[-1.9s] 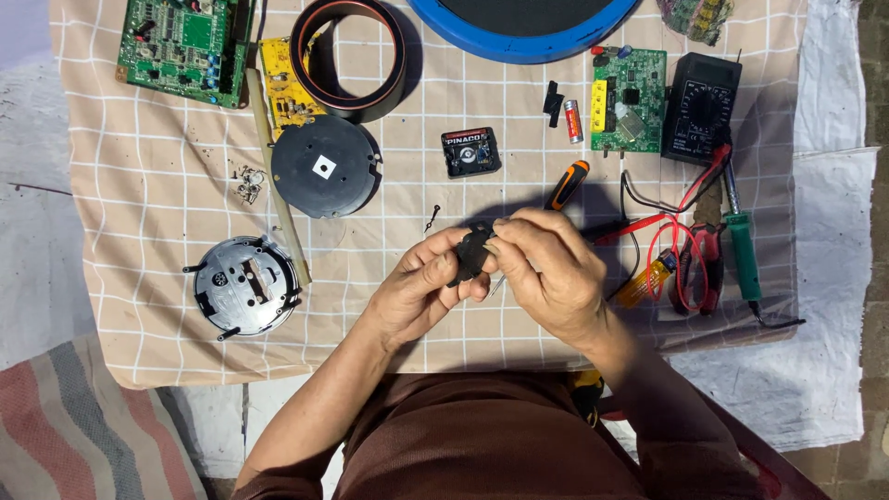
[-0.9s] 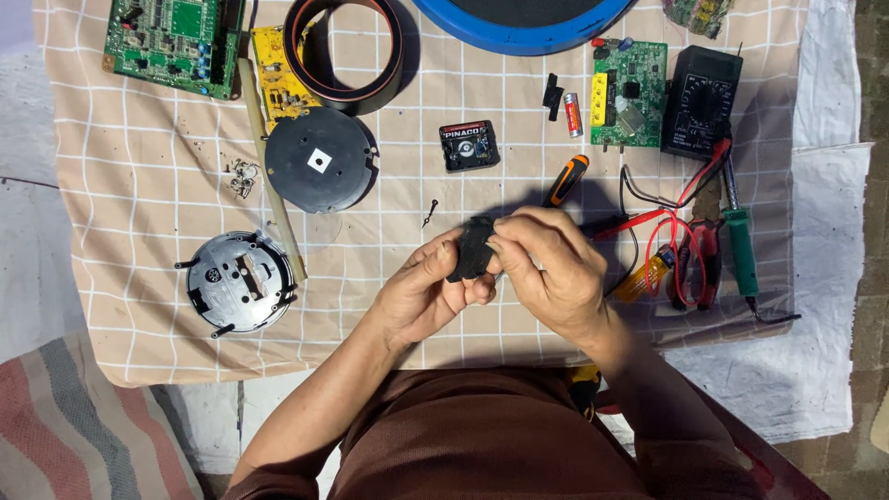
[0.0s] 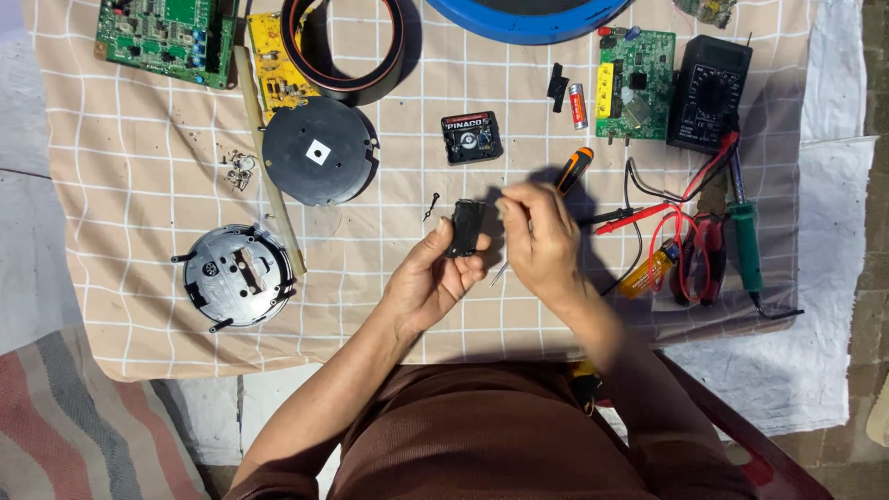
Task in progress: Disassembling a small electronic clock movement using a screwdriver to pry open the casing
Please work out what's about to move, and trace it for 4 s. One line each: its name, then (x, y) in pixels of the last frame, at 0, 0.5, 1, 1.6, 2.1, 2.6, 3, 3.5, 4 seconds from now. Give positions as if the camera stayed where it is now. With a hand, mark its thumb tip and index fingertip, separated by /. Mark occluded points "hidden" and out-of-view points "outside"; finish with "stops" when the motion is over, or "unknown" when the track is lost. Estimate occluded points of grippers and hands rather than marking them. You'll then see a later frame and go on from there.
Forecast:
black clock movement cover plate: (467, 228) (445, 238) (405, 245) (386, 174) (405, 85) (398, 79) (404, 78) (417, 82) (418, 82)
orange and black screwdriver: (564, 185) (564, 185) (558, 197) (618, 135) (619, 78) (614, 69) (601, 82) (582, 84) (595, 85)
left hand: (446, 225)/(472, 231) (422, 232)/(455, 239) (378, 243)/(414, 244) (352, 167)/(400, 168) (369, 73)/(422, 74) (361, 60)/(405, 85) (370, 65)/(408, 77) (382, 65)/(434, 94) (383, 66)/(432, 88)
right hand: (505, 198)/(506, 192) (499, 193)/(501, 189) (535, 201)/(568, 166) (629, 118)/(588, 118) (597, 80)/(591, 101) (595, 76)/(593, 102) (578, 85)/(582, 102) (560, 95)/(564, 110) (574, 89)/(581, 103)

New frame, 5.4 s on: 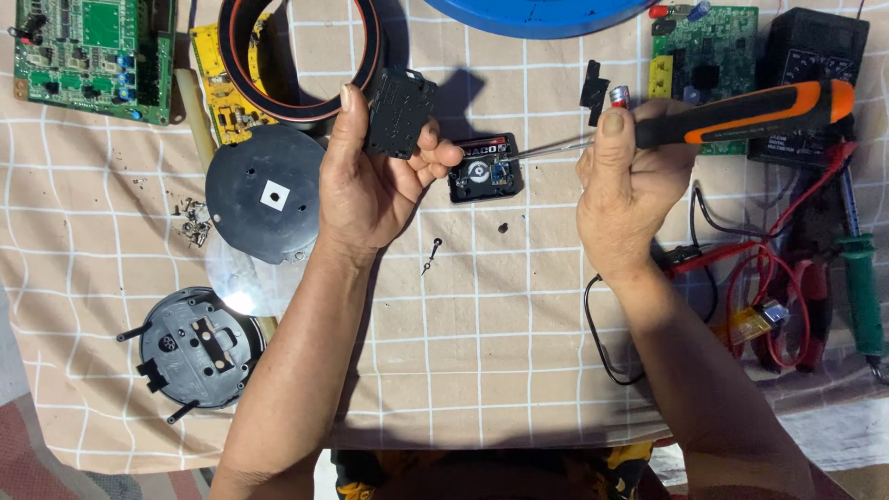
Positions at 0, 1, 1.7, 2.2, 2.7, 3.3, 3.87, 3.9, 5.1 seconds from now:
black clock movement cover plate: (399, 114) (417, 118) (423, 124) (426, 129) (421, 121) (426, 125) (410, 113) (410, 113) (400, 93)
orange and black screwdriver: (678, 128) (587, 257) (559, 256) (561, 258) (563, 279) (558, 278) (603, 241) (604, 225) (587, 203)
left hand: (346, 95)/(415, 113) (369, 97)/(430, 105) (379, 103)/(431, 107) (387, 112)/(436, 102) (380, 108)/(434, 110) (384, 110)/(438, 111) (363, 100)/(417, 97) (362, 100)/(416, 97) (345, 86)/(414, 86)
right hand: (617, 116)/(624, 138) (528, 218)/(556, 226) (500, 223)/(524, 216) (499, 223)/(522, 213) (498, 255)/(520, 245) (492, 251)/(517, 244) (527, 204)/(552, 199) (537, 188)/(557, 186) (510, 230)/(482, 219)

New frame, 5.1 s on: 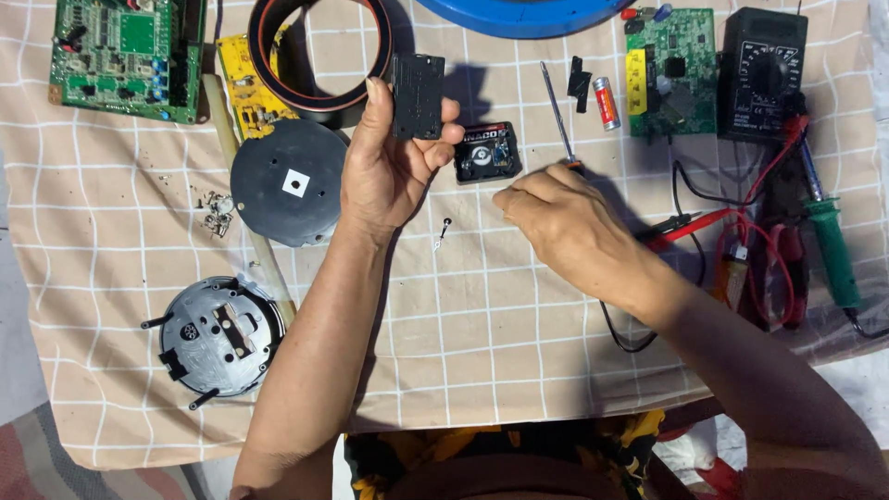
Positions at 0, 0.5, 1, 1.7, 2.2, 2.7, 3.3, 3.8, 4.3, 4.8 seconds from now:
black clock movement cover plate: (417, 96) (424, 102) (464, 155) (518, 227) (518, 227) (523, 226) (593, 178) (651, 123) (631, 146) (657, 158)
tiny black knob: hidden hidden hidden hidden (614, 135) (612, 135) (665, 132) outside outside (854, 132)
square black Pinaco clock movement casing: (486, 153) (486, 153) (486, 153) (505, 155) (494, 154) (511, 155) stops
left hand: (375, 86)/(432, 86) (385, 89)/(439, 91) (529, 195)/(528, 162) (504, 201)/(481, 116) (492, 203)/(477, 124) (524, 262)/(508, 199) (598, 224)/(599, 145) (618, 152)/(676, 104) (590, 173)/(659, 134) (620, 206)/(673, 111)
right hand: (520, 211)/(495, 202) (519, 201)/(511, 196) (621, 128)/(614, 112) (621, 135)/(604, 121) (613, 132)/(594, 121) (607, 135)/(594, 119) (650, 142)/(655, 114) outside (787, 160)/(830, 115) (789, 145)/(816, 112)

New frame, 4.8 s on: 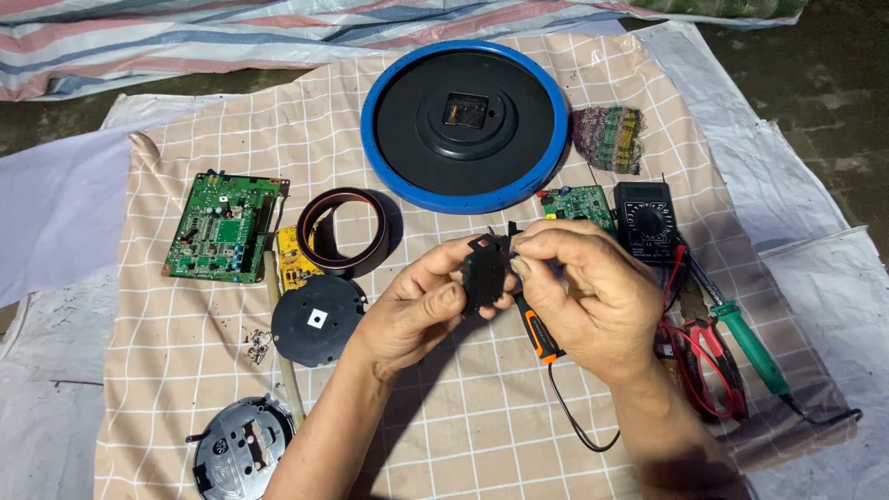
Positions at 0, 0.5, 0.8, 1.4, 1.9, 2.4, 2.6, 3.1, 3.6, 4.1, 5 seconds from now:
black clock movement cover plate: (485, 272) (494, 261) (489, 255) (488, 258) (483, 274) (477, 273) (480, 272) (476, 271) (479, 273) (483, 275) (485, 283)
left hand: (458, 296)/(494, 249) (485, 294)/(485, 235) (484, 294)/(486, 235) (478, 299)/(486, 244) (459, 294)/(488, 250) (452, 287)/(484, 250) (453, 283)/(487, 250) (451, 281)/(487, 252) (455, 280)/(488, 251) (459, 285)/(489, 251) (463, 298)/(495, 261)
right hand: (531, 260)/(532, 245) (520, 260)/(551, 225) (521, 253)/(539, 232) (519, 248)/(521, 234) (516, 253)/(513, 239) (514, 250)/(512, 233) (518, 247)/(513, 240) (506, 252)/(508, 235) (513, 247)/(508, 231) (516, 253)/(511, 239) (507, 268)/(515, 261)

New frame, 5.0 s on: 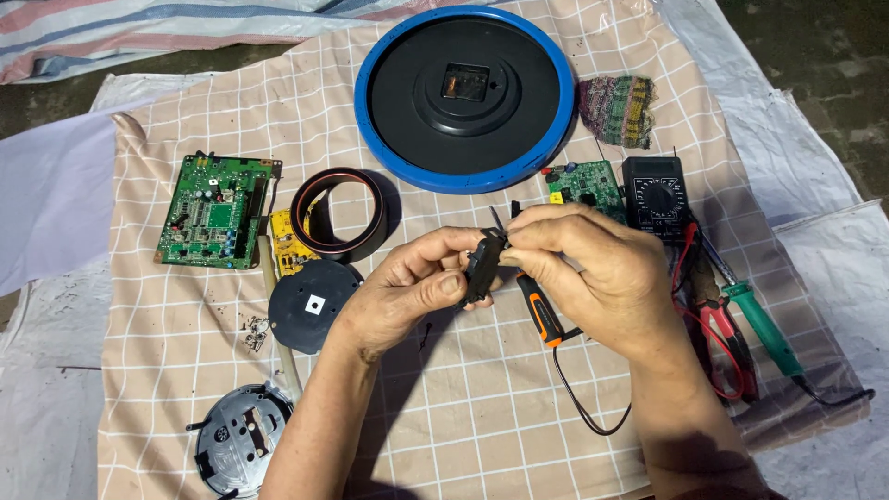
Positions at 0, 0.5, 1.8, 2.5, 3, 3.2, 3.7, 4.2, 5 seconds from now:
black clock movement cover plate: (483, 267) (473, 252) (473, 246) (440, 290) (428, 285) (424, 283) (410, 257) (369, 245) (384, 253)
left hand: (460, 283)/(494, 243) (449, 260)/(487, 232) (447, 242)/(489, 225) (413, 296)/(445, 270) (409, 291)/(437, 266) (405, 288)/(435, 264) (386, 264)/(409, 255) (341, 247)/(384, 229) (355, 253)/(402, 243)
right hand: (507, 251)/(515, 243) (498, 234)/(506, 225) (504, 213)/(496, 205) (469, 240)/(464, 238) (441, 260)/(432, 261) (434, 259)/(427, 260) (433, 258)/(430, 256) (505, 363)/(474, 347) (473, 336)/(461, 325)

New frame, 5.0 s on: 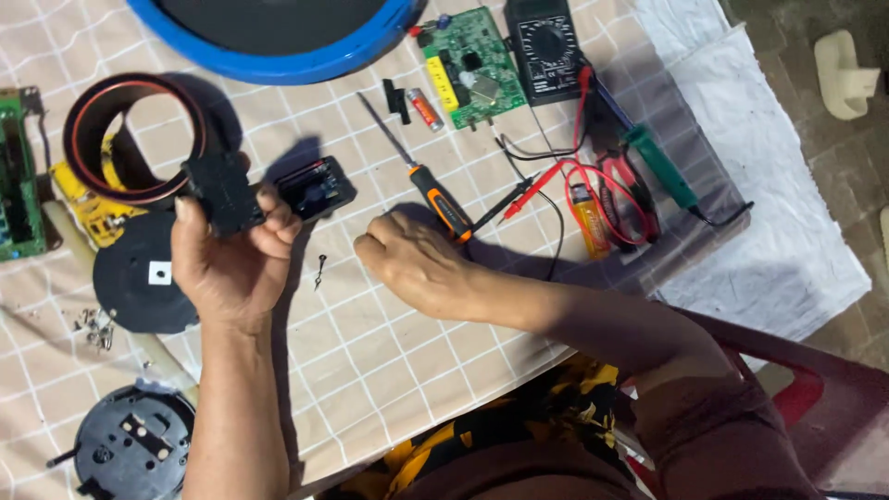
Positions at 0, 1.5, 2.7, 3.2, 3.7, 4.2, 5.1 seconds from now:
black clock movement cover plate: (224, 193) (251, 195) (210, 204) (203, 197) (217, 192) (263, 209) (296, 219)
black multimeter probe with lead: (500, 207) (506, 211) (463, 187) (512, 200) (447, 168) stops
left hand: (179, 203)/(247, 173) (214, 205)/(262, 186) (163, 215)/(226, 179) (159, 209)/(230, 169) (175, 205)/(237, 171) (226, 218)/(271, 193) (275, 236)/(298, 202)
right hand: (381, 261)/(365, 254) (532, 206)/(518, 201) (447, 188)/(440, 181) (542, 199)/(511, 174) (388, 263)/(353, 257) (351, 216)/(328, 202) (315, 186)/(291, 172)

